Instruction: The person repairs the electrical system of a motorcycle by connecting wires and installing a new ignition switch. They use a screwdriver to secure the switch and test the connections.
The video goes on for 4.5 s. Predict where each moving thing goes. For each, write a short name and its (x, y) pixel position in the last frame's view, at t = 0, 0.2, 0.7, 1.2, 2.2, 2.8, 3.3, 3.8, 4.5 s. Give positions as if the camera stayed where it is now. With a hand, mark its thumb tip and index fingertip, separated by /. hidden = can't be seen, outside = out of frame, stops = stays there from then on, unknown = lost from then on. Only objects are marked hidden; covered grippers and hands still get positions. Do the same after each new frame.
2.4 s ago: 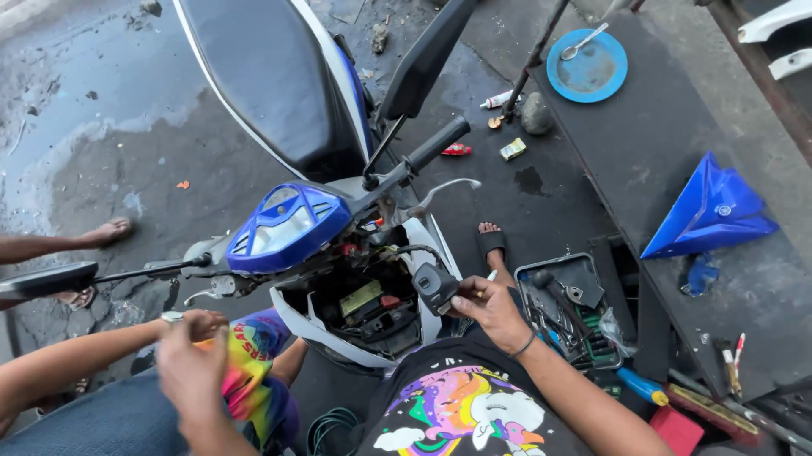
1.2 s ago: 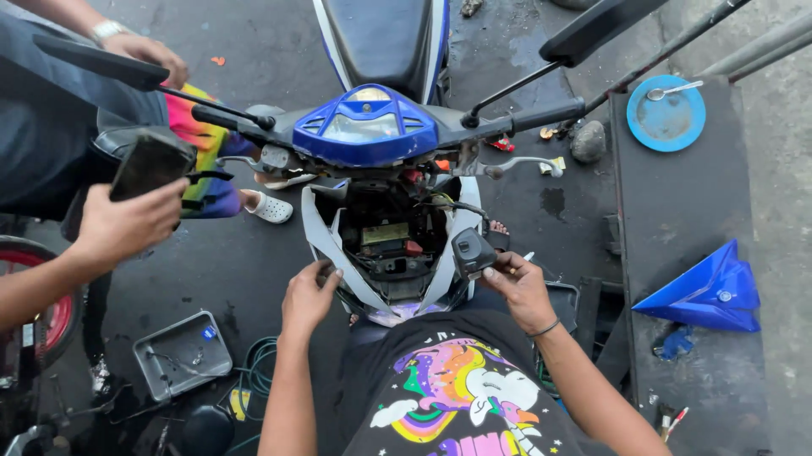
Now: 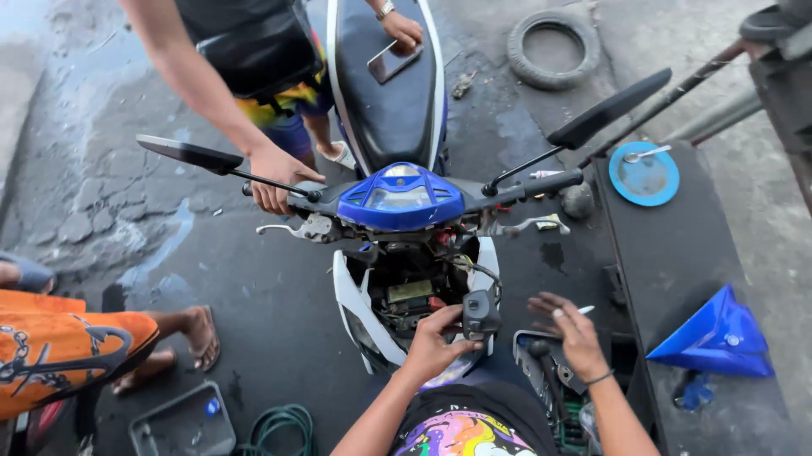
black handlebar switch housing: (480, 313) (485, 307) stops
white cigarette: (585, 310) (623, 275) hidden hidden hidden hidden (539, 326) stops
left hand: (481, 344)/(474, 305) (491, 338)/(477, 303) (491, 335)/(480, 301) (495, 334)/(484, 301) (493, 333)/(484, 301) (493, 334)/(483, 300) (497, 338)/(486, 303) (483, 292)/(482, 287) (496, 331)/(490, 289)
right hand: (556, 311)/(540, 296) (587, 277)/(586, 256) outside/(623, 419) unknown

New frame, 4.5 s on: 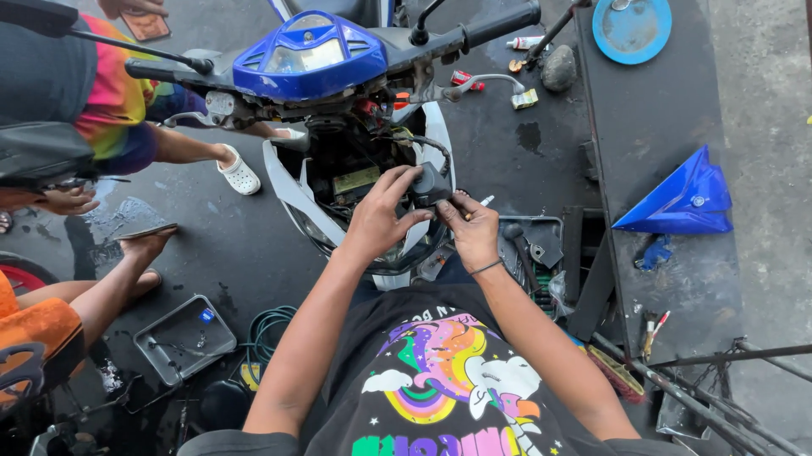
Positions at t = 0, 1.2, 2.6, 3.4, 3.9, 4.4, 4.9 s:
left hand: (431, 212)/(421, 167) (386, 248)/(373, 254) (428, 179)/(423, 171) (440, 199)/(426, 165) (387, 242)/(384, 240) (364, 277)/(354, 272) (390, 284)/(391, 283)

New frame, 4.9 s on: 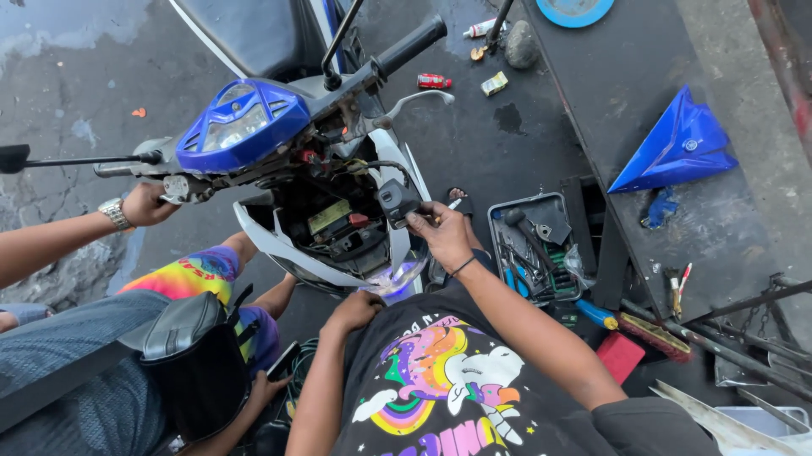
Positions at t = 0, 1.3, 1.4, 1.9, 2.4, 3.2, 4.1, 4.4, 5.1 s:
left hand: (384, 306)/(387, 304) (381, 205)/(373, 187) (395, 220)/(373, 191) (396, 232)/(378, 195) (389, 222)/(361, 184) (400, 246)/(369, 194) (387, 214)/(372, 186) (383, 199)/(383, 193) (400, 236)/(384, 196)

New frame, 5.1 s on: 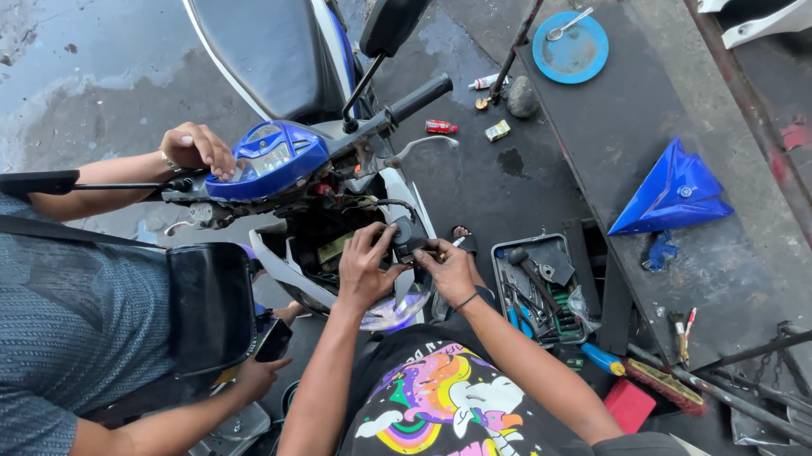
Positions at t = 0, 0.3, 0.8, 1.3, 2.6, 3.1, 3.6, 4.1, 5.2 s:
black handlebar switch housing: (407, 238) (406, 235) (408, 233) (408, 233) (406, 235) (409, 235) (410, 234) (410, 235) (425, 230)
left hand: (407, 265)/(394, 226) (401, 251)/(384, 216) (404, 240)/(392, 214) (414, 262)/(396, 220) (386, 244)/(387, 231) (395, 229)/(391, 220) (395, 230)/(392, 222) (396, 228)/(392, 222) (424, 244)/(411, 232)
right hand: (416, 251)/(418, 245) (416, 251)/(419, 244) (416, 250)/(419, 242) (416, 247)/(420, 243) (415, 248)/(419, 238) (416, 248)/(419, 238) (416, 248)/(419, 238) (417, 248)/(420, 239) (433, 233)/(429, 222)

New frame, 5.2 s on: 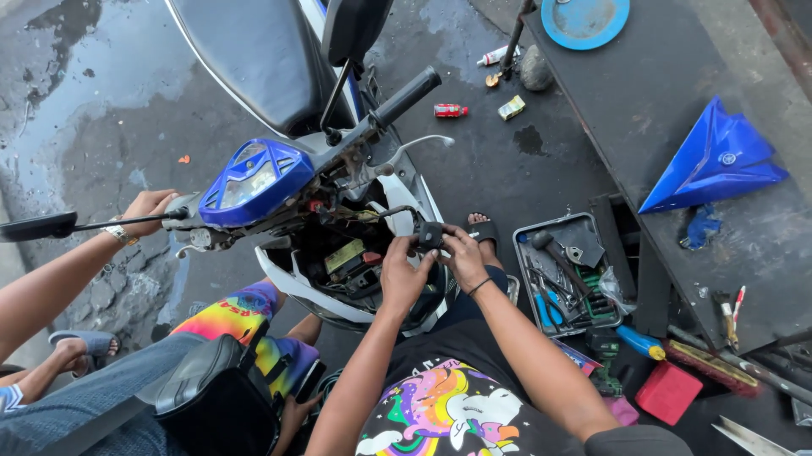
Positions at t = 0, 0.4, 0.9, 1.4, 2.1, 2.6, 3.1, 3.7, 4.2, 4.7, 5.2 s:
black handlebar switch housing: (431, 237) (432, 237) (391, 279) (378, 285) hidden hidden hidden (426, 243) stops
screwdriver-style circuit tester with lead: hidden hidden hidden hidden (522, 381) (499, 369) (540, 409) outside outside outside (429, 393)
white cigarette: hidden hidden hidden hidden (526, 453) (504, 375) (548, 403) hidden hidden outside (466, 364)
left hand: (432, 251)/(418, 239) (435, 255)/(419, 239) (394, 289)/(382, 275) (373, 307)/(371, 288) (461, 405)/(453, 405) (480, 359)/(484, 354) (531, 403)/(539, 404) outside/(531, 437) (475, 454)/(451, 453) outside/(456, 455) (385, 445)/(388, 429)
right hand: (443, 235)/(439, 224) (453, 223)/(444, 218) (516, 161)/(525, 156) (571, 258)/(581, 267) (503, 438)/(512, 428) (488, 375)/(493, 368) (520, 398)/(530, 393) outside unknown

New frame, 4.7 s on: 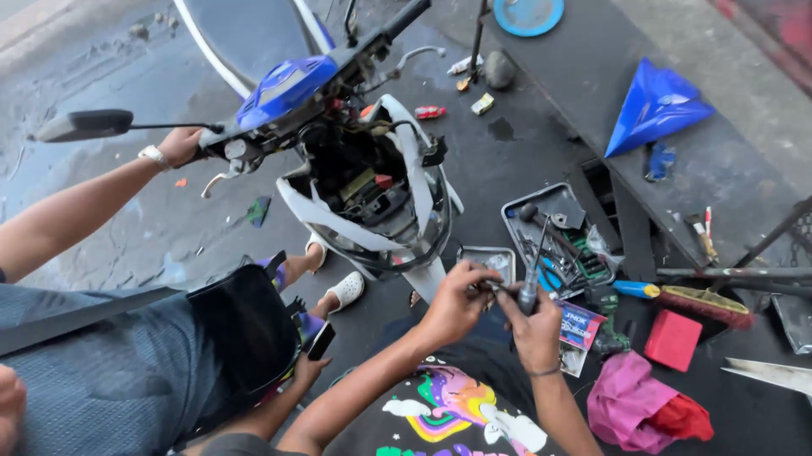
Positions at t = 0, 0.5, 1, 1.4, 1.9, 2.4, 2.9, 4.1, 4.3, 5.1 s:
screwdriver-style circuit tester with lead: (529, 289) (464, 229) (453, 163) (429, 195) (441, 159) (498, 127) (507, 123) (466, 126) (467, 129) (478, 135)
white cigarette: (553, 295) (492, 209) (470, 145) (438, 167) (456, 129) (514, 103) (526, 102) hidden hidden (505, 118)
left hand: (487, 295)/(498, 283) (427, 297)/(428, 284) (432, 241)/(428, 236) (425, 264)/(417, 271) (366, 229)/(365, 234) (347, 209)/(350, 214) (351, 203)/(352, 211) (448, 154)/(448, 136) (447, 158)/(449, 138) (366, 142)/(366, 145)
right hand: (501, 298)/(509, 295) (454, 251)/(457, 240) (453, 192)/(452, 181) (429, 218)/(428, 205) (434, 181)/(429, 169) (486, 144)/(492, 144) (496, 140)/(497, 139) (442, 147)/(456, 141) (440, 147)/(456, 142) (470, 143)/(472, 135)

